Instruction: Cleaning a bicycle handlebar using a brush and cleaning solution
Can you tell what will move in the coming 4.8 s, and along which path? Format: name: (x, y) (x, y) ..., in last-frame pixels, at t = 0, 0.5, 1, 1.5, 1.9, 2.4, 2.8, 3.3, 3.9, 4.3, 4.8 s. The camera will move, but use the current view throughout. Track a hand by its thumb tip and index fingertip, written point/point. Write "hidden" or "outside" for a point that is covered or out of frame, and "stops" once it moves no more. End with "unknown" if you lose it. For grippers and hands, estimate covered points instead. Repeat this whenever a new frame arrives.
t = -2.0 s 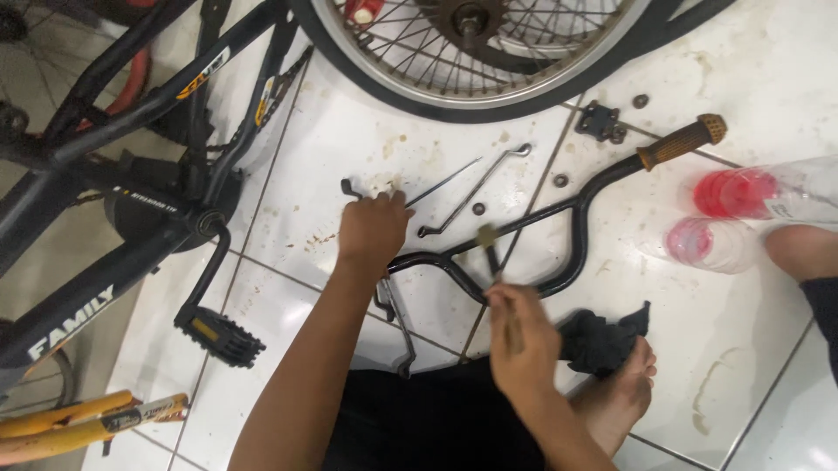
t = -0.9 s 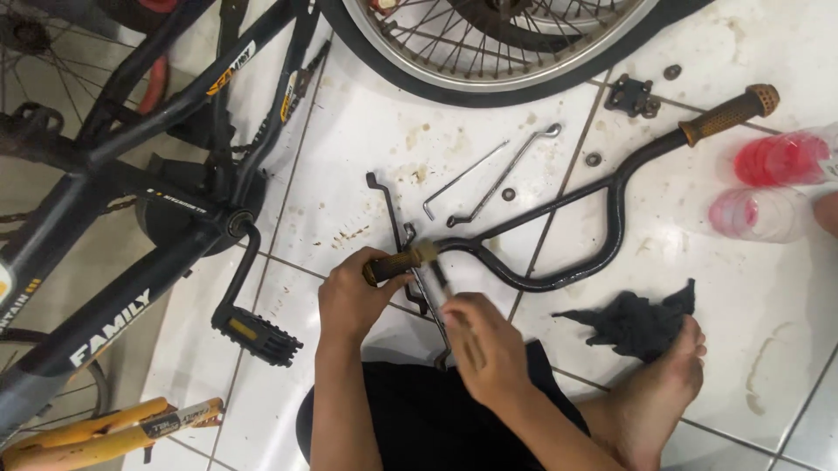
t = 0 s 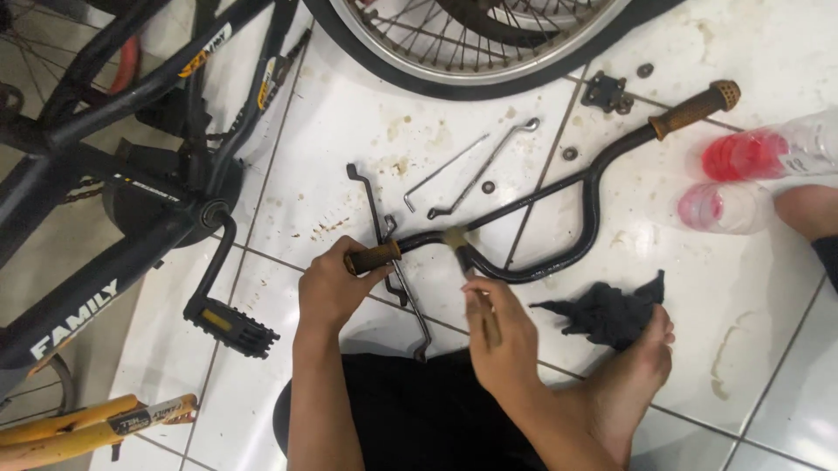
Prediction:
wooden-handled paintbrush: (474, 285) (534, 310) (612, 303) (590, 310) (584, 312) (546, 322) (541, 315) (532, 305) (554, 299) (546, 303) (529, 307)
long silver L-shaped hex key: (445, 165) (445, 165) (445, 165) (445, 165) (445, 165) (445, 165) (445, 165) (420, 158) (305, 304) (332, 364) (404, 285)
left hand: (390, 269)/(363, 261) (389, 270)/(364, 265) (394, 273)/(367, 270) (393, 272)/(366, 267) (395, 271)/(366, 268) (395, 271)/(369, 267) (404, 200)/(397, 196) (401, 202)/(382, 200) (297, 358)/(296, 382) (320, 393)/(321, 412) (386, 332)/(382, 349)
right hand: (473, 297)/(466, 291) (532, 324)/(526, 312) (613, 313)/(603, 307) (590, 339)/(582, 326) (581, 340)/(573, 328) (547, 346)/(539, 340) (541, 337)/(533, 332) (530, 329)/(521, 319) (552, 316)/(545, 305) (544, 312)/(534, 304) (530, 323)/(521, 314)

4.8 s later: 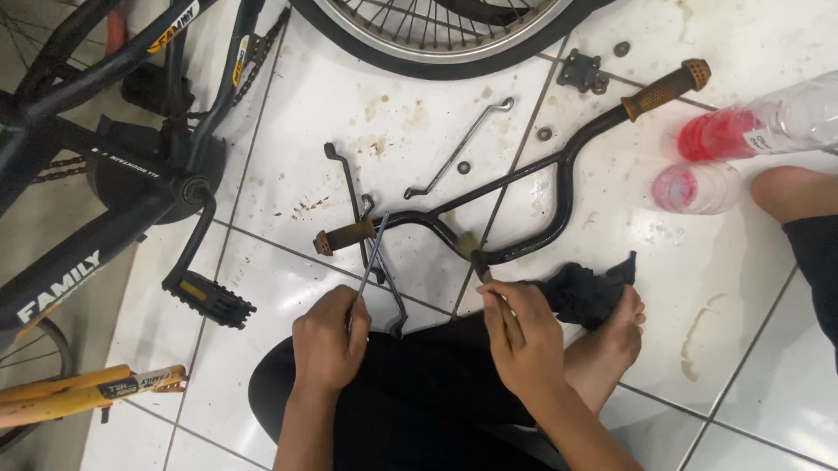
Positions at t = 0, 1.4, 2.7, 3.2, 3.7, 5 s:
wooden-handled paintbrush: (490, 284) (475, 292) (442, 257) (450, 265) (478, 264) (492, 224)
long silver L-shaped hex key: (371, 259) (379, 235) (411, 145) (414, 157) stops
left hand: (355, 304)/(351, 320) (359, 281)/(350, 302) (396, 177)/(384, 181) (363, 185)/(357, 184) (369, 251)/(349, 241) (365, 252)/(358, 231)
right hand: (489, 299)/(483, 290) (478, 309)/(473, 299) (444, 275)/(439, 266) (453, 281)/(446, 272) (484, 272)/(473, 268) (494, 237)/(486, 230)

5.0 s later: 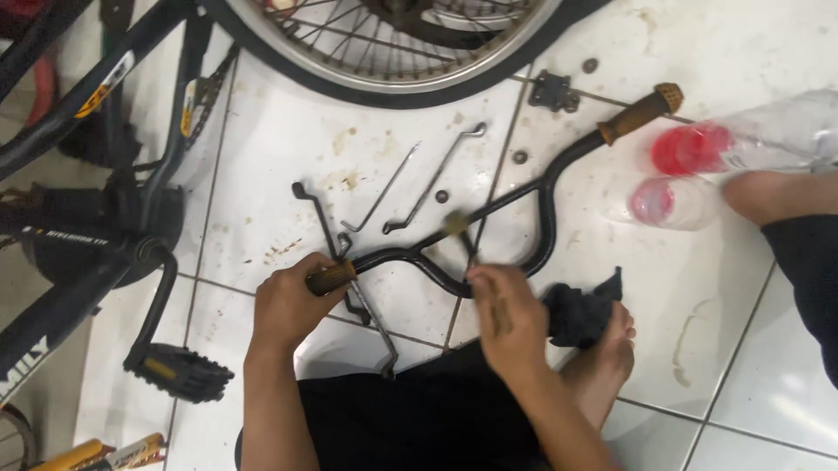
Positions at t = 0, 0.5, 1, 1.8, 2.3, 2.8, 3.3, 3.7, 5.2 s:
wooden-handled paintbrush: (475, 266) (567, 226) (579, 224) (631, 193) (591, 205) (571, 228) (605, 211) (604, 216) (559, 272)
black bicycle handlebar with brown grips: (481, 213) (484, 216) (481, 220) (487, 214) (482, 217) (477, 218) (462, 227) stops
left hand: (344, 297)/(334, 274) (353, 292)/(338, 269) (353, 293)/(330, 277) (323, 269)/(317, 276) (322, 272)/(314, 281) (315, 273)/(307, 280) (292, 278)/(283, 280) stops
right hand: (478, 279)/(470, 273) (561, 248)/(553, 239) (576, 245)/(565, 235) (622, 223)/(616, 203) (591, 237)/(579, 226) (572, 258)/(562, 251) (596, 242)/(585, 232) (602, 241)/(587, 233) (556, 291)/(557, 291)

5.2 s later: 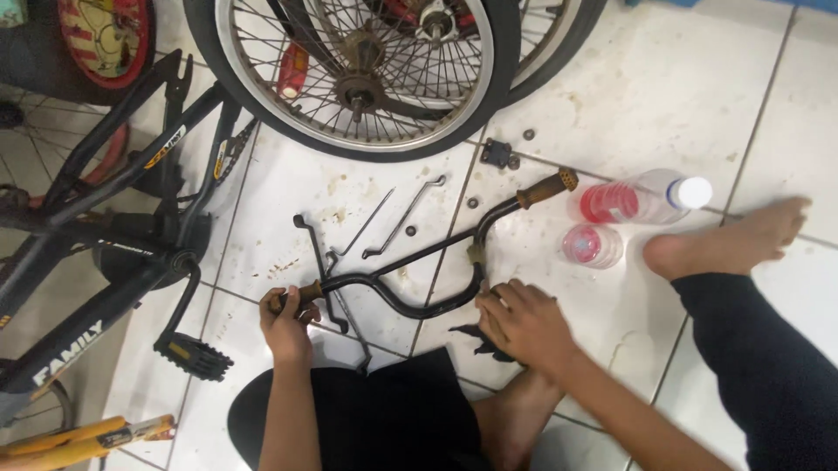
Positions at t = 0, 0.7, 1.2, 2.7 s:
wooden-handled paintbrush: (486, 290) (505, 272) (497, 246) (501, 265)
right hand: (481, 305)/(485, 306) (512, 300)/(513, 293) (494, 257)/(502, 258) (506, 288)/(495, 279)

